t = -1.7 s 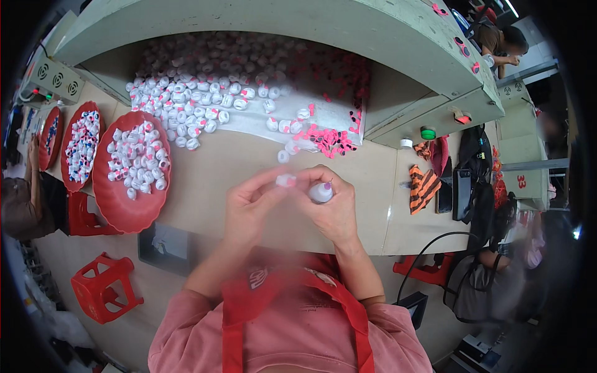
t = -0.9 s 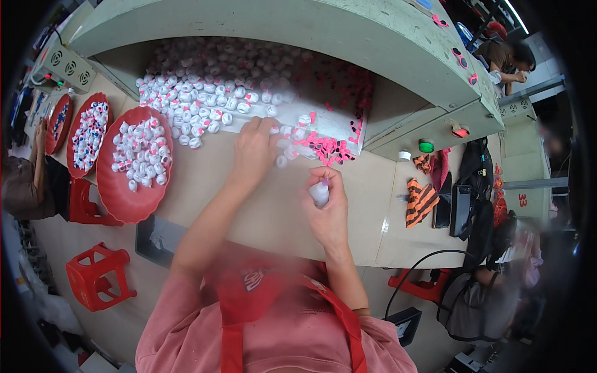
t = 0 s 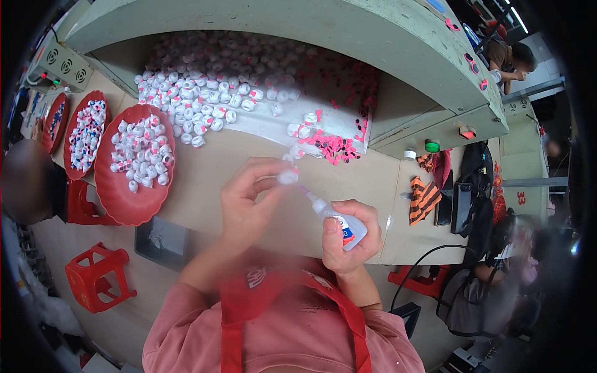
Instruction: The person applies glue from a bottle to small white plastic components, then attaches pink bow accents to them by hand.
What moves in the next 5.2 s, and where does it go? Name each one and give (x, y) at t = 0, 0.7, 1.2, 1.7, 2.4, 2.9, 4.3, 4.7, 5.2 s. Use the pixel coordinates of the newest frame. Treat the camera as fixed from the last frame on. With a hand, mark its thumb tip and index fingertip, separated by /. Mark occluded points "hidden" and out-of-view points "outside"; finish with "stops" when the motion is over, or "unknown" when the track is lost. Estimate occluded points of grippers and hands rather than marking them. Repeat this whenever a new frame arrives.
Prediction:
small glue bottle: (343, 228) (346, 229) (350, 230) (352, 194) (339, 197) (336, 196) (321, 189) (331, 183) (344, 232)
white plastic component: (287, 176) (290, 177) (293, 178) (290, 172) (307, 180) (298, 180) hidden hidden hidden
white plastic component: (293, 130) (293, 130) (293, 130) (293, 130) (293, 130) (293, 130) (293, 130) (276, 142) (285, 173)
left hand: (286, 187)/(285, 165) (286, 188)/(285, 164) (287, 189)/(285, 164) (287, 186)/(285, 163) (300, 188)/(303, 169) (293, 192)/(296, 168) (264, 132)/(262, 117) (278, 149)/(274, 133) (282, 187)/(280, 161)
right hand: (326, 218)/(339, 203) (328, 221)/(341, 207) (334, 221)/(345, 207) (348, 196)/(348, 187) (315, 191)/(318, 189) (307, 190)/(311, 180) (296, 187)/(304, 174) (322, 186)/(335, 169) (325, 222)/(341, 206)

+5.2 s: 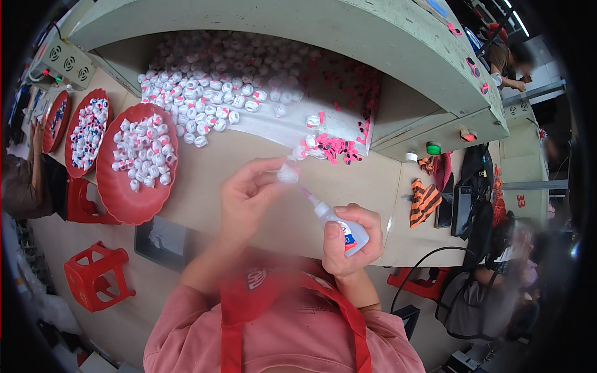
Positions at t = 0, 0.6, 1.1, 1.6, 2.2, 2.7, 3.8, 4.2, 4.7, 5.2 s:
small glue bottle: (346, 232) (345, 233) (354, 229) (353, 228) (348, 232) (424, 218) (374, 171) (361, 196) (347, 199) (341, 199)
orange and black striped cloth: (424, 200) (424, 200) (424, 200) (424, 200) (424, 200) (426, 197) (409, 196) stops
white plastic component: (288, 173) (291, 175) (296, 176) (292, 172) (284, 176) (333, 189) (321, 191) (302, 174) (306, 180) (306, 181)
pink bow accent: hidden hidden hidden hidden hidden hidden hidden (327, 183) (309, 190) (309, 184)
left hand: (285, 187)/(282, 162) (286, 185)/(286, 162) (290, 191)/(288, 164) (285, 188)/(284, 161) (278, 191)/(278, 163) (313, 190)/(317, 166) (307, 196)/(316, 176) (293, 185)/(297, 163) (298, 195)/(304, 173) (297, 189)/(303, 172)
right hand: (328, 222)/(344, 207) (324, 222)/(334, 211) (338, 218)/(349, 208) (337, 216)/(345, 207) (331, 217)/(340, 207) (418, 213)/(424, 212) (371, 173)/(376, 167) (333, 191)/(337, 186) (317, 195)/(322, 189) (312, 192)/(317, 183)

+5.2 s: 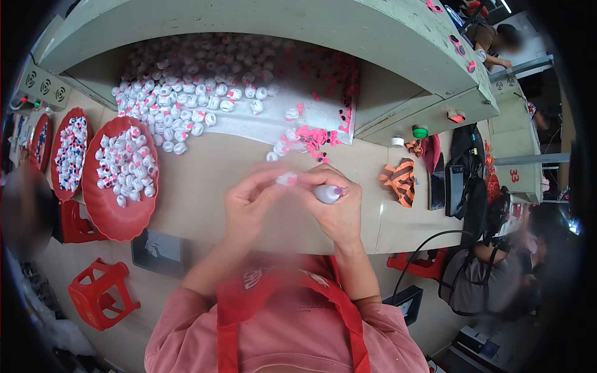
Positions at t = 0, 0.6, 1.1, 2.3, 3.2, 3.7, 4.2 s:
small glue bottle: (326, 193) (316, 193) (261, 197) (329, 234) (335, 230) (338, 233) (340, 157)
white plastic component: (286, 180) (278, 181) (224, 189) hidden hidden hidden hidden
white plastic component: (272, 157) (272, 157) (272, 157) (265, 182) stops
pink bow accent: (292, 181) (285, 181) (230, 189) hidden hidden hidden hidden
left hand: (280, 187)/(284, 169) (273, 189)/(275, 171) (221, 195)/(220, 179) (264, 192)/(261, 170) (266, 193)/(264, 165) (268, 193)/(267, 165) (264, 193)/(263, 168)
right hand: (295, 189)/(299, 179) (285, 190)/(291, 182) (237, 195)/(237, 189) (312, 228)/(322, 210) (316, 222)/(325, 209) (319, 223)/(328, 211) (330, 162)/(336, 155)

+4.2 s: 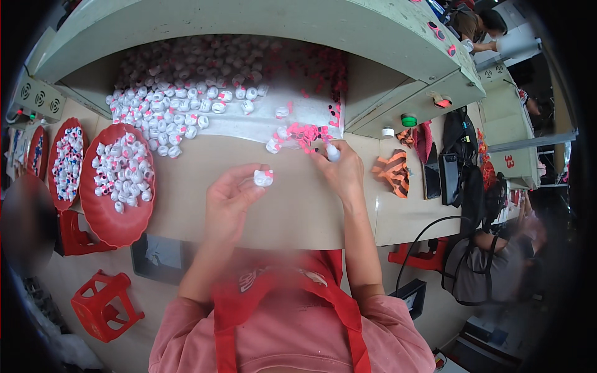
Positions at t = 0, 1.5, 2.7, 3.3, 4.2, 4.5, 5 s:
small glue bottle: (332, 152) (301, 186) (309, 182) (318, 175) (324, 214) (326, 213) (333, 212)
white plastic component: hidden hidden hidden (253, 147) (269, 170) stops
pink bow accent: (309, 151) (266, 180) hidden hidden hidden hidden hidden
left hand: (258, 190)/(256, 166) (259, 192)/(256, 171) (215, 126)/(215, 110) (246, 151)/(248, 136) (267, 182)/(264, 160) (264, 182)/(260, 157) (265, 185)/(260, 156)
right hand: (322, 157)/(328, 150) (270, 187)/(274, 178) (282, 183)/(288, 167) (307, 179)/(318, 161) (305, 206)/(314, 193) (306, 208)/(312, 195) (313, 205)/(320, 193)

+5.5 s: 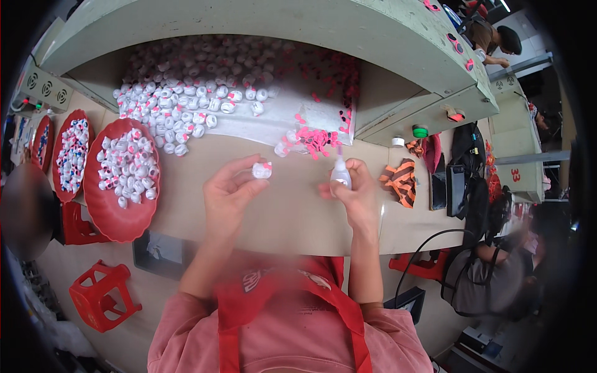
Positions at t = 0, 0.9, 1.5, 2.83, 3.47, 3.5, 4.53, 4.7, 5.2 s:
small glue bottle: (340, 177) (324, 191) (317, 193) (302, 193) (329, 228) (329, 229) (333, 226) (336, 225) (347, 169)
white plastic component: (262, 171) (278, 180) (273, 181) hidden hidden hidden hidden hidden hidden
left hand: (263, 182)/(257, 157) (275, 190)/(275, 170) (270, 191)/(271, 169) (221, 124)/(216, 122) (267, 188)/(263, 165) (267, 188)/(262, 166) (268, 192)/(262, 166) (267, 193)/(261, 166) (267, 187)/(263, 163)
right hand: (333, 176)/(334, 165) (290, 190)/(293, 185) (286, 190)/(289, 180) (278, 195)/(283, 180) (309, 220)/(321, 204) (309, 219)/(321, 204) (315, 216)/(323, 206) (317, 216)/(325, 206) (328, 169)/(334, 160)

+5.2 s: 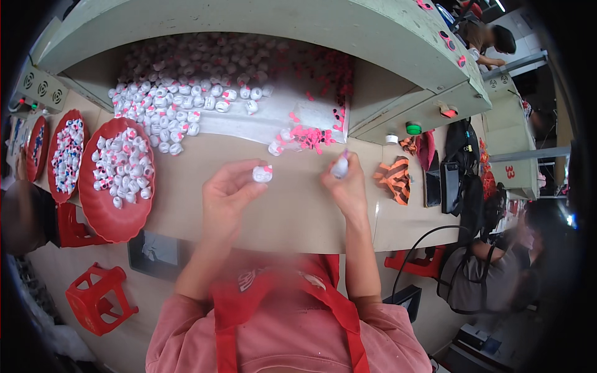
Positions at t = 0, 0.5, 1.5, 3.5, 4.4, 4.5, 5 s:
small glue bottle: (340, 167) (335, 154) (317, 184) (309, 187) (331, 191) (333, 190) (300, 177)
white component with blue accent: hidden hidden hidden hidden (273, 182) (276, 179) (254, 177)
left hand: (261, 185)/(256, 160) (271, 186)/(268, 164) (268, 190)/(269, 167) (185, 93)/(178, 89) (277, 189)/(274, 170) (273, 191)/(275, 173) (247, 181)/(250, 153)
right hand: (322, 167)/(328, 158) (313, 153)/(318, 145) (279, 187)/(284, 174) (284, 184)/(285, 178) (305, 187)/(305, 178) (307, 182)/(309, 174) (290, 185)/(299, 166)

